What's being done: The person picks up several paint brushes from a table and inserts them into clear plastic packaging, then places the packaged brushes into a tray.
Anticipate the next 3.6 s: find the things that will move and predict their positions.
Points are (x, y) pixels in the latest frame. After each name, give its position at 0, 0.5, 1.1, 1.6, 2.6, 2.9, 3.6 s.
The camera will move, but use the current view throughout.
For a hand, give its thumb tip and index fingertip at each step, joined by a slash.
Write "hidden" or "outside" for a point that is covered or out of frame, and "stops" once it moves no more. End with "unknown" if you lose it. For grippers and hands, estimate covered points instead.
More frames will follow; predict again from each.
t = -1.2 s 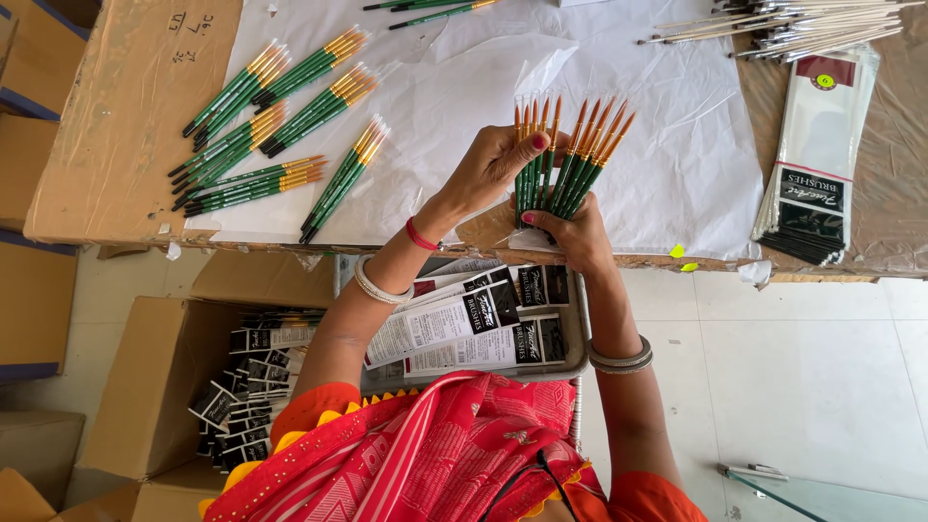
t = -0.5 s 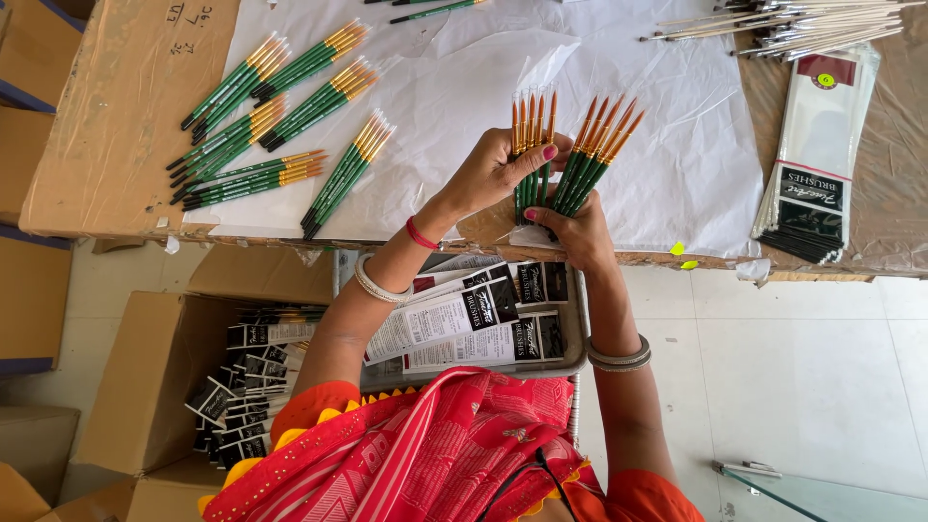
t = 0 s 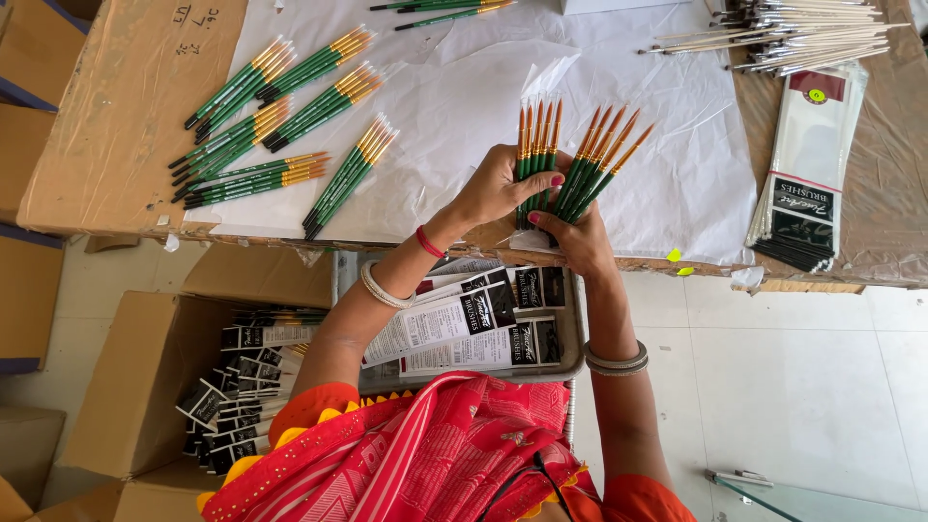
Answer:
small bunch of green paint brushes: (535, 161) (538, 160) (542, 163) (539, 161) (444, 153) stops
large bunch of green paint brushes: (589, 173) (590, 170) (582, 171) (582, 170) (645, 160) (588, 167) (554, 171)
left hand: (558, 178)/(569, 166) (567, 191)/(573, 174) (560, 157)/(564, 153) (560, 160)/(563, 148) (464, 162)/(441, 135) (490, 151)/(493, 125) (573, 161)/(582, 152)
right hand: (533, 215)/(539, 184) (534, 212)/(551, 164) (530, 218)/(528, 199) (528, 217)/(526, 198) (604, 185)/(585, 194) (544, 207)/(537, 199) (523, 222)/(514, 209)

